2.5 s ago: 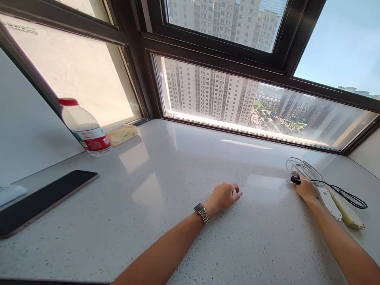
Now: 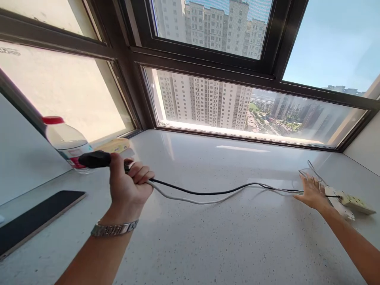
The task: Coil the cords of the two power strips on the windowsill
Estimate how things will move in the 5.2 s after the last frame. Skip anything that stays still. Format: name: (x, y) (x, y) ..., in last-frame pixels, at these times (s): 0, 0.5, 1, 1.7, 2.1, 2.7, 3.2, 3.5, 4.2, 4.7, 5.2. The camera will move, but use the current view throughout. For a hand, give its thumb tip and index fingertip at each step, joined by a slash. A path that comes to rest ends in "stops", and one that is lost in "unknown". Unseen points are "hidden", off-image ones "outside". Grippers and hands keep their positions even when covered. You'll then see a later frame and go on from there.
yellowed power strip with black cord: (355, 203) (345, 204) (362, 214) (378, 233) (379, 235) (377, 236) (321, 241) (326, 242) (343, 251) stops
white power strip with grey cord: (340, 205) (328, 197) (331, 206) (356, 210) (356, 211) (319, 209) (299, 208) (304, 208) (308, 209) (299, 209) (293, 208)
left hand: (109, 152)/(127, 164) (203, 168)/(207, 184) (151, 162)/(151, 178) (188, 169)/(192, 186) (187, 164)/(188, 190) unknown
right hand: (294, 192)/(298, 177) (217, 241)/(217, 210) (275, 190)/(282, 196) (259, 215)/(260, 189) (233, 201)/(231, 204) (290, 183)/(294, 192) (268, 156)/(273, 162) (269, 162)/(276, 168) (231, 216)/(238, 221) (254, 163)/(265, 168) (224, 177)/(228, 189)

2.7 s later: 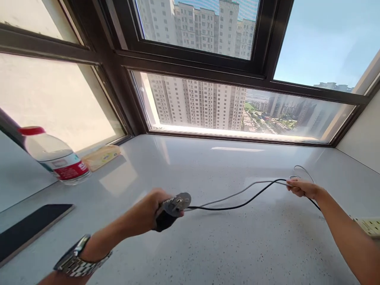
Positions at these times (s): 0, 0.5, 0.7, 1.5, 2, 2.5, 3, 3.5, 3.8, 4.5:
yellowed power strip with black cord: (369, 227) (317, 237) (322, 238) (335, 246) (337, 247) (338, 247) (329, 240) (301, 215) (288, 205) (282, 212)
white power strip with grey cord: (317, 205) (297, 205) (300, 205) (301, 208) (294, 207) (289, 207) (288, 209) (301, 197) (312, 205) (310, 204)
right hand: (286, 181)/(291, 190) (263, 155)/(268, 161) (265, 161)/(271, 168) (227, 219)/(235, 223) (249, 164)/(260, 168) (219, 180)/(224, 192) (218, 216)/(229, 216) (262, 179)/(266, 182) (247, 195)/(245, 177) (229, 210)/(234, 208)

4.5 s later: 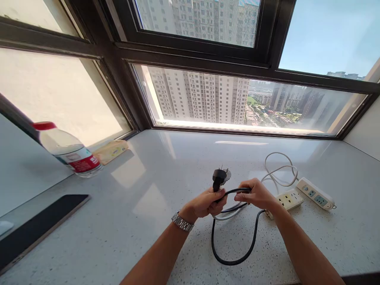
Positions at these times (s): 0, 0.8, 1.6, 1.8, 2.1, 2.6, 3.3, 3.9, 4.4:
yellowed power strip with black cord: (286, 202) (287, 203) (288, 201) (287, 202) (287, 202) (285, 202) (284, 202) (284, 203) (278, 200)
left hand: (221, 190)/(213, 205) (215, 178)/(226, 171) (231, 189)/(240, 183) (241, 195)/(243, 186) (235, 187)/(233, 187) (227, 181)/(216, 174) (225, 182)/(223, 186) (191, 159)/(187, 165) (183, 159)/(176, 168)
right hand: (233, 199)/(238, 198) (249, 169)/(249, 182) (249, 169)/(249, 181) (251, 170)/(248, 182) (248, 175)/(247, 186) (243, 177)/(234, 181) (240, 186)/(236, 190) (244, 179)/(240, 178) (305, 185)/(310, 180)

